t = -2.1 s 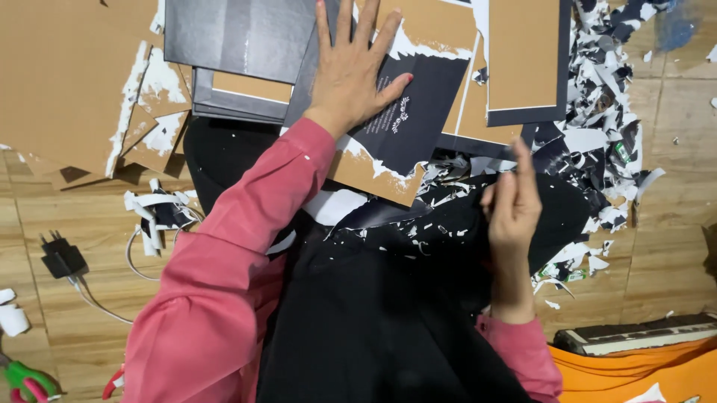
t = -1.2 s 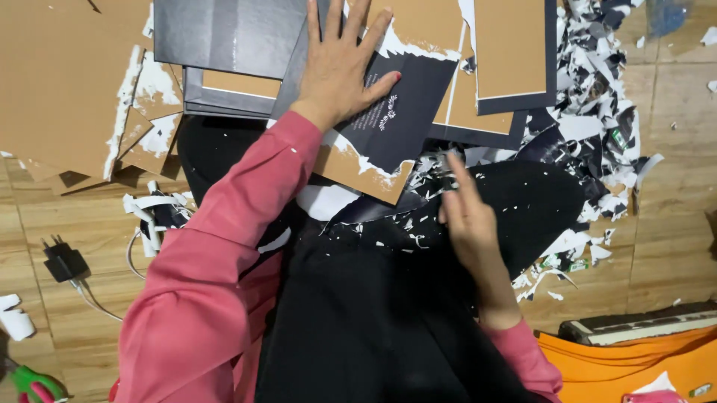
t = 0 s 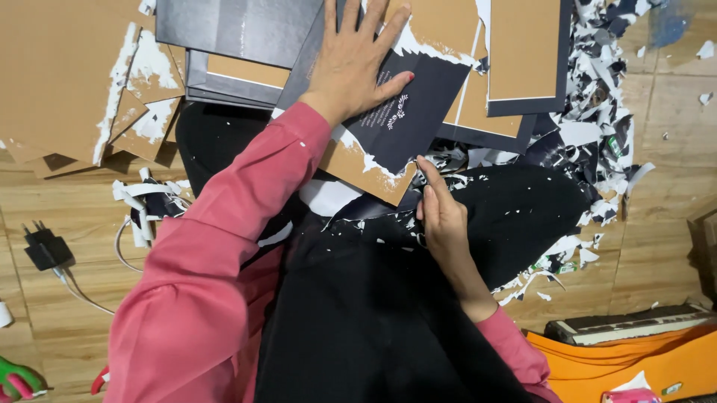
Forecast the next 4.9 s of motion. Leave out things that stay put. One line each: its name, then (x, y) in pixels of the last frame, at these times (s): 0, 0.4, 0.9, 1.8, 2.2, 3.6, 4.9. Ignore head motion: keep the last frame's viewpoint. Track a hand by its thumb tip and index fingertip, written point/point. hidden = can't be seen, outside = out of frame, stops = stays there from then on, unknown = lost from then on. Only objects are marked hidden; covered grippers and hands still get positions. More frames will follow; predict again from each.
cardboard panel with partly peeled dark printed cover: (383, 96) (385, 91) (387, 86) (372, 91) (368, 90) (367, 89) (369, 80)
red utility knife: (426, 190) (431, 215) (437, 228) (450, 214) (449, 203) (403, 194) (407, 211)
left hand: (413, 72)/(405, 6) (415, 75)/(406, 5) (415, 75)/(401, 6) (419, 83)/(431, 19) (419, 83)/(431, 17) (419, 85)/(436, 24) (396, 147)/(385, 149)
right hand: (429, 189)/(421, 160) (436, 187)/(429, 157) (438, 180)/(431, 153) (417, 200)/(414, 167) (414, 196)/(401, 161) (402, 191)/(393, 161) (398, 173)/(393, 167)

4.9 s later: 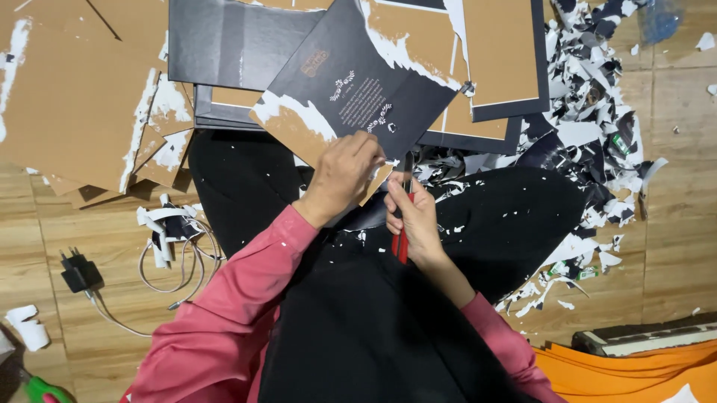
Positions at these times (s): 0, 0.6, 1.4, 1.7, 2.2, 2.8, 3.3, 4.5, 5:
cardboard panel with partly peeled dark printed cover: (356, 98) (360, 96) (372, 95) (373, 94) (377, 92) (383, 94) (342, 140) (353, 121) (347, 116)
red utility knife: (403, 218) (394, 215) (401, 212) (408, 218) (405, 214) (410, 207) (439, 207) hidden (439, 204)
torn white and black paper strip: hidden (337, 130) (329, 254) (350, 244) stops
left hand: (386, 157)/(376, 160) (321, 114)/(327, 111) (297, 225)/(324, 240) (415, 161)/(415, 140) (406, 126)/(403, 127) (301, 111)/(283, 73) (306, 168)/(309, 171) (341, 169)/(340, 182) (343, 175)/(342, 191)
right hand: (391, 182)/(387, 177) (380, 176)/(387, 187) (394, 173)/(398, 188) (408, 178)/(403, 192) (404, 177)/(402, 186) (400, 178)/(403, 186) (420, 174)/(425, 167) (473, 168)/(472, 132) (431, 185)/(423, 158)

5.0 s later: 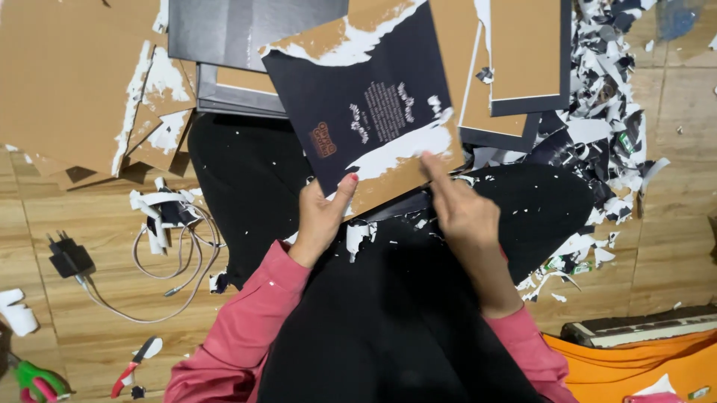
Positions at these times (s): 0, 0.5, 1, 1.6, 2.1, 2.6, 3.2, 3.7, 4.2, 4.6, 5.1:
cardboard panel with partly peeled dark printed cover: (364, 109) (369, 121) (371, 129) (375, 133) (376, 134) (374, 141) (381, 133) stops
red utility knife: (454, 204) (445, 206) (458, 208) (473, 212) (471, 217) (494, 212) (480, 212) (468, 212) (466, 212) stops
left hand: (357, 171)/(355, 188) (354, 178)/(354, 181) (355, 183)/(354, 181) (355, 180)/(351, 191) (352, 180)/(351, 187) (351, 180)/(348, 187) (352, 178)/(351, 180) (352, 174)/(351, 177) (352, 175)/(350, 180) (345, 183)/(349, 173) (351, 177)/(345, 185)
right hand: (446, 185)/(439, 156) (435, 205)/(439, 162) (567, 169)/(585, 131) (431, 196)/(411, 166) (426, 208)/(406, 177) (468, 194)/(456, 159) (510, 161)/(503, 136) (421, 206)/(399, 178) (418, 204)/(399, 176) (571, 133)/(542, 140) (416, 201)/(394, 174)

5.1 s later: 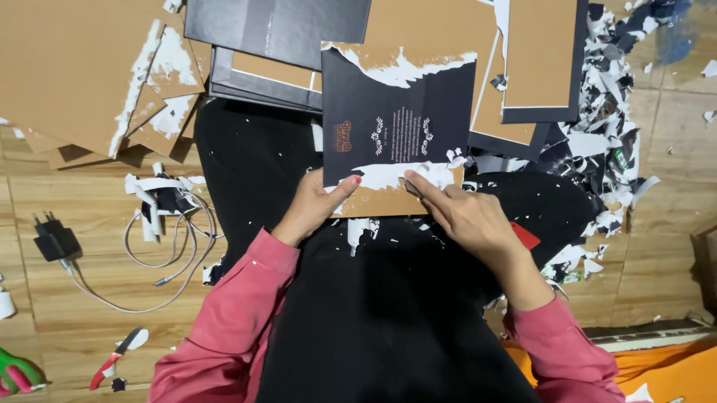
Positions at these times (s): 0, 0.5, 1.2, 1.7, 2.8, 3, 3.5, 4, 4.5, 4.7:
red utility knife: (473, 214) (471, 213) (472, 222) (466, 223) (483, 226) (449, 237) (442, 220) (518, 189) (443, 218) (449, 213)
left hand: (365, 173)/(359, 181) (363, 175)/(357, 182) (364, 174)/(356, 184) (366, 178)/(359, 187) (365, 196)/(351, 211) (359, 194)/(347, 212) (358, 176)/(349, 195) stops
right hand: (429, 202)/(408, 173) (444, 206)/(443, 161) (429, 210)/(415, 171) (419, 206)/(405, 171) (472, 225)/(474, 179) (440, 238)/(442, 197) (433, 217)/(427, 184) (503, 194)/(511, 158) (435, 216)/(430, 184) (438, 215)/(433, 184)

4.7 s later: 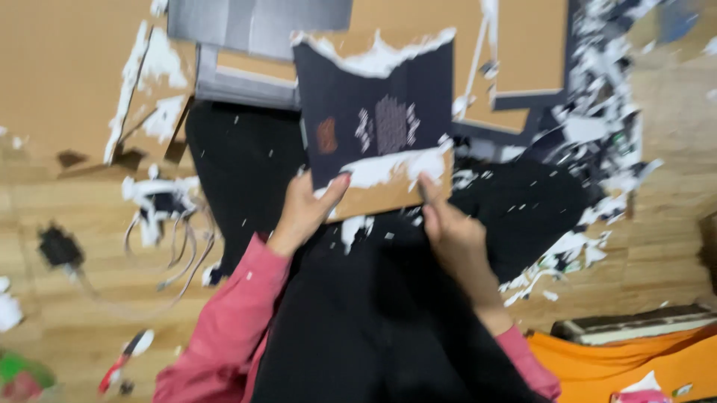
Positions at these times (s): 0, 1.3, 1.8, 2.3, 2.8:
red utility knife: (437, 208) (431, 213) (425, 226) (411, 224) (450, 240)
left hand: (346, 180)/(339, 192) (351, 185)/(345, 200) (337, 177)/(337, 205) (343, 180)/(347, 212) (342, 181)/(341, 213)
right hand: (426, 212)/(420, 181) (422, 214)/(422, 177) (411, 228)/(410, 190) (403, 216)/(393, 186) (412, 228)/(409, 197)

